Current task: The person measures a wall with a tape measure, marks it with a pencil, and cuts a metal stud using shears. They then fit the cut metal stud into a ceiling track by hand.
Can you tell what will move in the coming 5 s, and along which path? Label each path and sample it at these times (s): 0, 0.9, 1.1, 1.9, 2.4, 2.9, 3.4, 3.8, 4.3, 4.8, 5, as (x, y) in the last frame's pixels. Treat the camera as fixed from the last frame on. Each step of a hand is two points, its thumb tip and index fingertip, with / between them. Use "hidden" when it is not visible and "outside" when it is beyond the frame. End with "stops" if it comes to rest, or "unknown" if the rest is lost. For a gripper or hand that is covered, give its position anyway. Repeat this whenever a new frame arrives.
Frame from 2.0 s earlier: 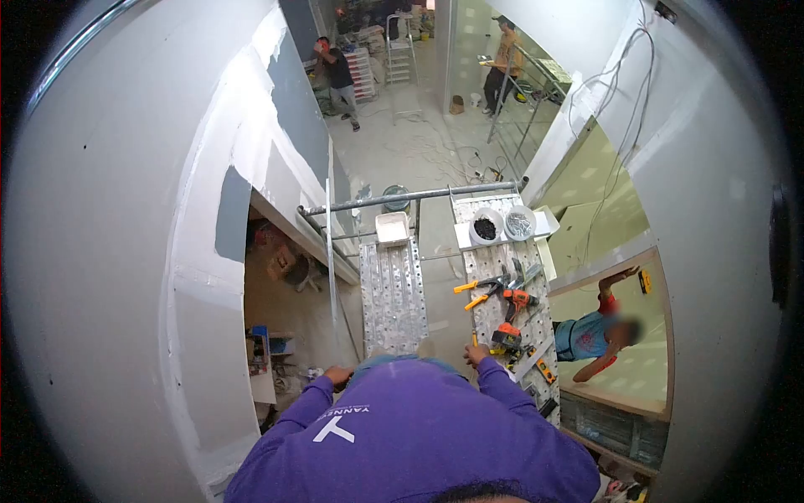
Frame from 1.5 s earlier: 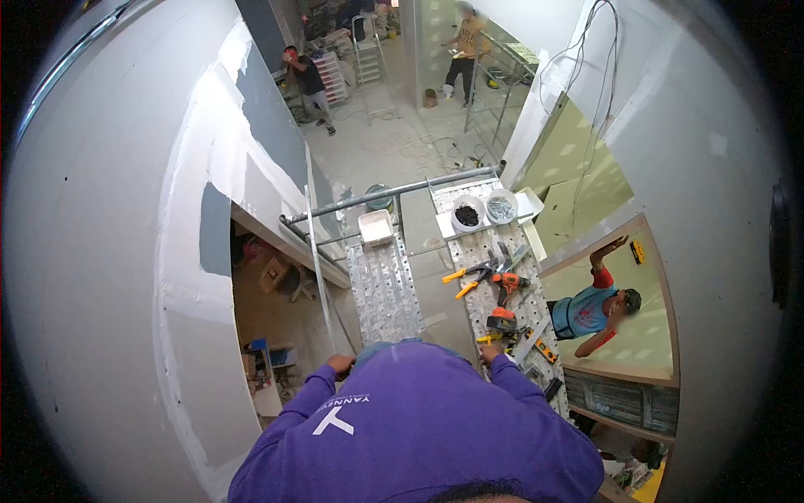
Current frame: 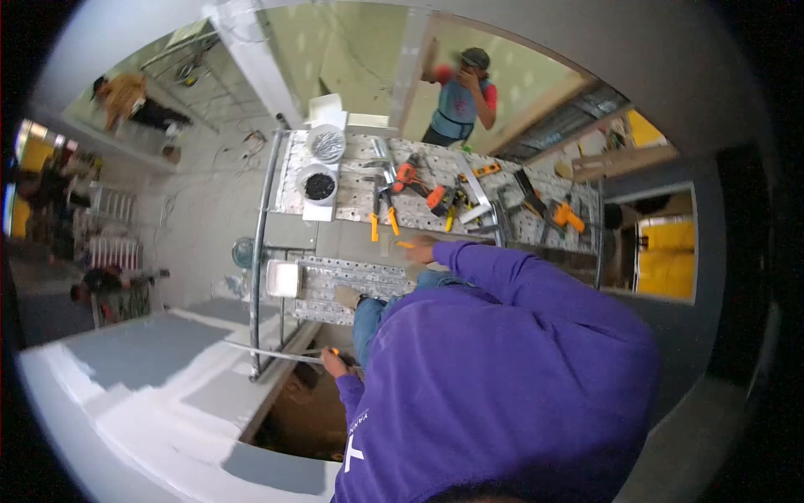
yellow pencil: (406, 244) (444, 229) (459, 216) (449, 183) (463, 172) (479, 160) (498, 146) (487, 158) (463, 190) (434, 228) (419, 248)
silver L-shaped try square: (475, 192) (475, 192) (475, 192) (466, 174) (472, 181) (480, 168) (488, 154) (496, 142) (476, 152) hidden hidden
left hand: (327, 347)/(331, 346) (323, 312)/(317, 321) (325, 340)/(325, 351) (374, 383)/(374, 391) (380, 389)/(379, 394) (385, 371)/(382, 373) (379, 365)/(380, 370) (391, 368)/(388, 370) (394, 361)/(391, 363) (386, 360)/(383, 361) (370, 349)/(368, 350)
right hand: (404, 257)/(415, 257) (429, 237)/(434, 238) (445, 220)/(452, 226) (450, 195)/(448, 184) (446, 150)/(448, 145) (485, 156)/(486, 152) (497, 162)/(491, 156) (485, 146)/(485, 150) (451, 130)/(452, 132) (430, 224)/(432, 221) (424, 258)/(429, 249)

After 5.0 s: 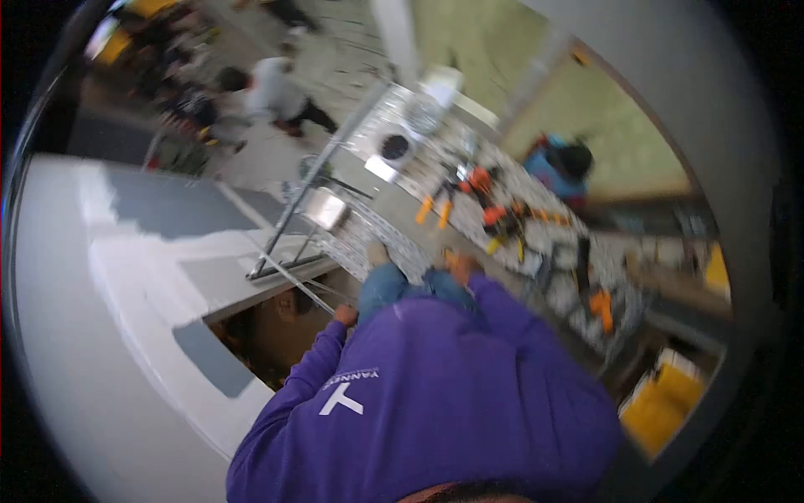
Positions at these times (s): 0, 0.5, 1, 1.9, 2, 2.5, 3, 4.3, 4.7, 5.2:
yellow pencil: (447, 253) (510, 273) (477, 300) (507, 362) (522, 352) (546, 326) (531, 317) (522, 289) (504, 328) (502, 453)
F-shaped metal stud piece: (540, 272) (540, 272) (540, 272) (540, 272) (540, 272) (540, 272) (540, 272) (539, 275) (497, 328) (489, 483)
left hand: (353, 314)/(352, 314) (337, 266)/(336, 269) (345, 247)/(343, 245) (398, 295)/(394, 292) (410, 298)/(404, 294) (408, 316)/(404, 317) (436, 342)/(432, 342) (487, 450)/(485, 450) (474, 438)/(470, 435) (474, 473)/(460, 467)
right hand: (446, 265)/(457, 259) (503, 273)/(506, 279) (468, 300)/(469, 306) (495, 367)/(495, 368) (514, 355)/(512, 358) (542, 329)/(539, 334) (532, 321)/(533, 320) (517, 293)/(522, 296) (499, 338)/(501, 337) (504, 461)/(508, 452)

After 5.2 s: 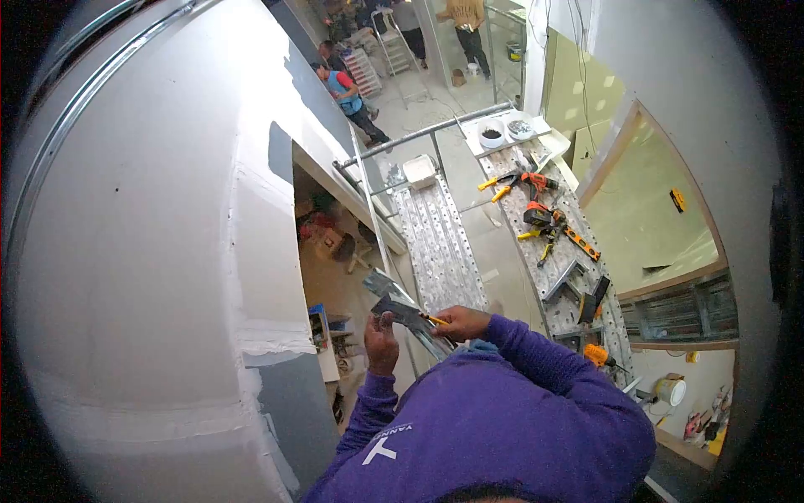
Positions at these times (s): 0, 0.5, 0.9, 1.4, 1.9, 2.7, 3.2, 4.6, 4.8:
yellow pencil: (437, 321) (431, 350) (388, 341) (473, 287) (528, 265) (555, 248) hidden (559, 257) (559, 257)
F-shaped metal stud piece: (404, 312) (398, 335) (350, 342) (391, 317) (399, 307) (433, 344) (427, 351) (440, 389) (441, 384)
yellow-handled metal shears: (541, 240) (541, 240) (541, 240) (541, 240) (541, 240) (541, 240) (541, 238) (465, 372) (459, 385)
left hand: (395, 319)/(385, 313) (383, 336)/(376, 329) (309, 372)/(330, 345) (358, 311)/(384, 304) (384, 297)/(396, 300) (411, 351)/(427, 350) (404, 359)/(423, 359) (430, 386)/(437, 379) (429, 379)/(436, 375)
right hand: (434, 332)/(443, 335) (426, 359)/(432, 362) (396, 360)/(395, 359) (468, 296)/(468, 306) (524, 273)/(521, 273) (552, 257)/(559, 256) (542, 249)/(554, 250) (480, 357)/(480, 357) (507, 258)/(512, 258)

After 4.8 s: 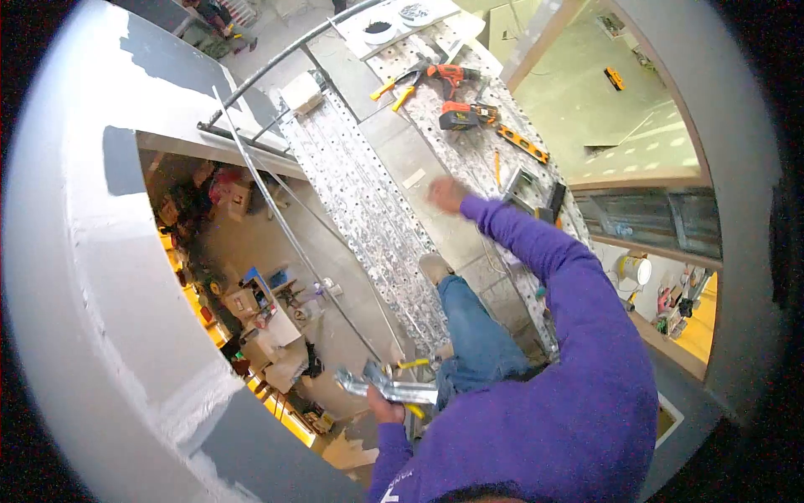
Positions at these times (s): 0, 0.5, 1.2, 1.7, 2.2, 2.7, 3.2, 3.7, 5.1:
F-shaped metal stud piece: (387, 387) (380, 381) (377, 375) (385, 438) outside outside outside outside hidden
yellow-handled metal shears: (408, 380) (398, 374) (390, 360) (371, 432) outside (342, 462) (362, 369) (316, 379) (96, 471)
left hand: (371, 382)/(378, 372) (377, 378)/(376, 376) (362, 372)/(368, 365) (373, 446)/(383, 433) outside outside outside outside unknown
right hand: (427, 197)/(435, 192) (442, 105)/(455, 98) (440, 197)/(444, 182) (412, 426)/(402, 409) (399, 500)/(374, 495) (375, 474)/(361, 468) (382, 390)/(366, 381) (343, 395)/(308, 377) outside/(119, 498)

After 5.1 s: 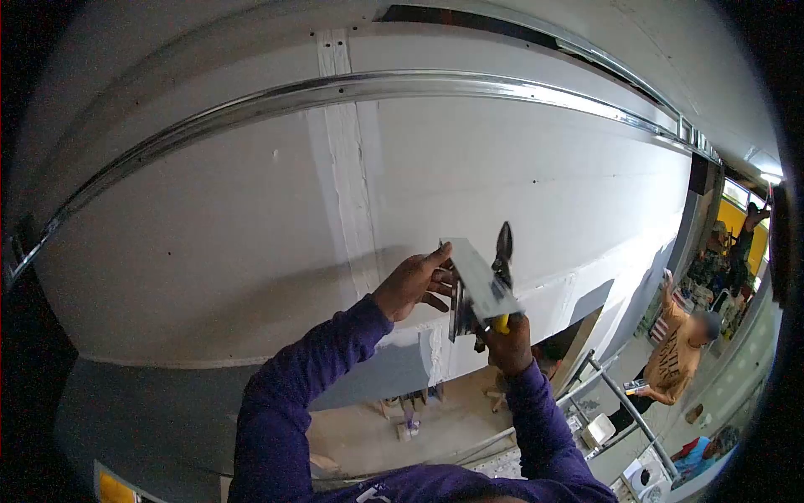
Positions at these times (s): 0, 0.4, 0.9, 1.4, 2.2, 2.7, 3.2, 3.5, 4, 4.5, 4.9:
F-shaped metal stud piece: (474, 287) (473, 207) (439, 150) (429, 138) (420, 134) (418, 222) (487, 387) (490, 429) (489, 429) (451, 407) (436, 371)
yellow-handled metal shears: (501, 283) (484, 222) (439, 182) (417, 203) (408, 255) (463, 350) (536, 381) (540, 389) (533, 374) (516, 417) (499, 452)
left hand: (448, 242)/(459, 271) (483, 206)/(471, 162) (463, 132)/(455, 113) (441, 113)/(450, 96) (428, 102)/(434, 84) (434, 176)/(443, 176) (495, 388)/(503, 382) (500, 410)/(508, 415) (483, 411)/(488, 399) (454, 387)/(459, 388) (436, 343)/(447, 350)
right hand: (480, 322)/(487, 298) (464, 248)/(472, 230) (441, 193)/(446, 182) (430, 216)/(454, 199) (422, 286)/(461, 257) (461, 363)/(503, 337) (508, 402)/(534, 385) (509, 411)/(529, 394) (503, 400)/(515, 388) (503, 419)/(516, 411) (487, 463)/(496, 465)

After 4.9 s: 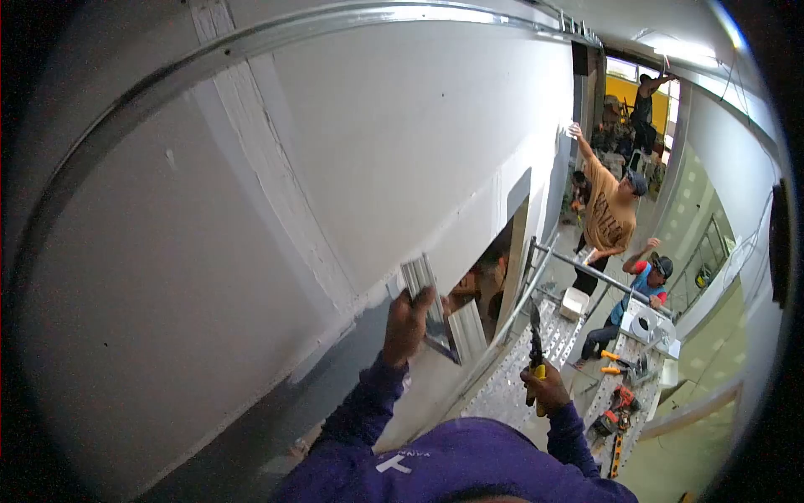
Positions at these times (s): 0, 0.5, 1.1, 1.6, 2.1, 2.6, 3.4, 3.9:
F-shaped metal stud piece: (442, 314) (465, 294) (482, 378) (516, 378) (529, 353) (478, 324) outside outside
yellow-handled metal shears: (536, 356) (558, 355) (594, 430) (611, 434) (617, 411) hidden hidden hidden
left hand: (429, 287)/(439, 289) (467, 277)/(480, 282) (485, 372)/(478, 374) (519, 371)/(515, 376) (528, 342)/(526, 350) (476, 312)/(480, 326) outside outside
right hand: (524, 372)/(531, 370) (528, 375)/(538, 369) (589, 424)/(584, 445) (598, 433)/(612, 448) (558, 389)/(572, 379) (495, 324)/(491, 314) (599, 71)/(621, 18) outside

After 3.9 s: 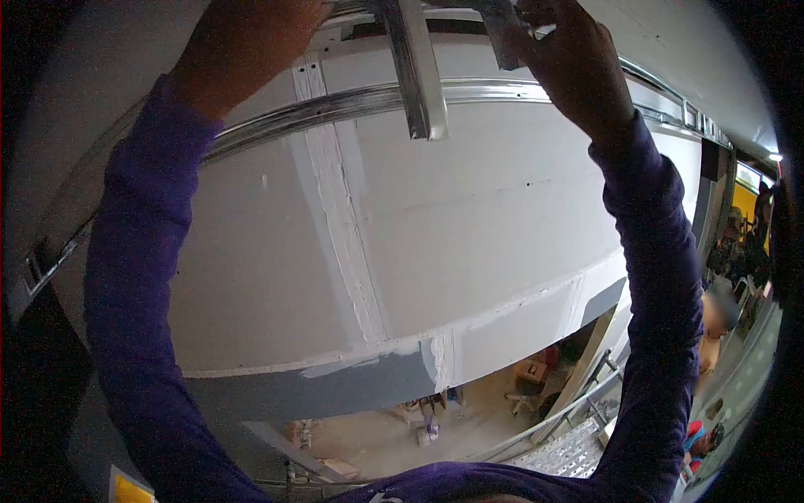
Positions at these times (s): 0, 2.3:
F-shaped metal stud piece: (421, 38) (432, 25)
right hand: (506, 19)/(533, 9) outside

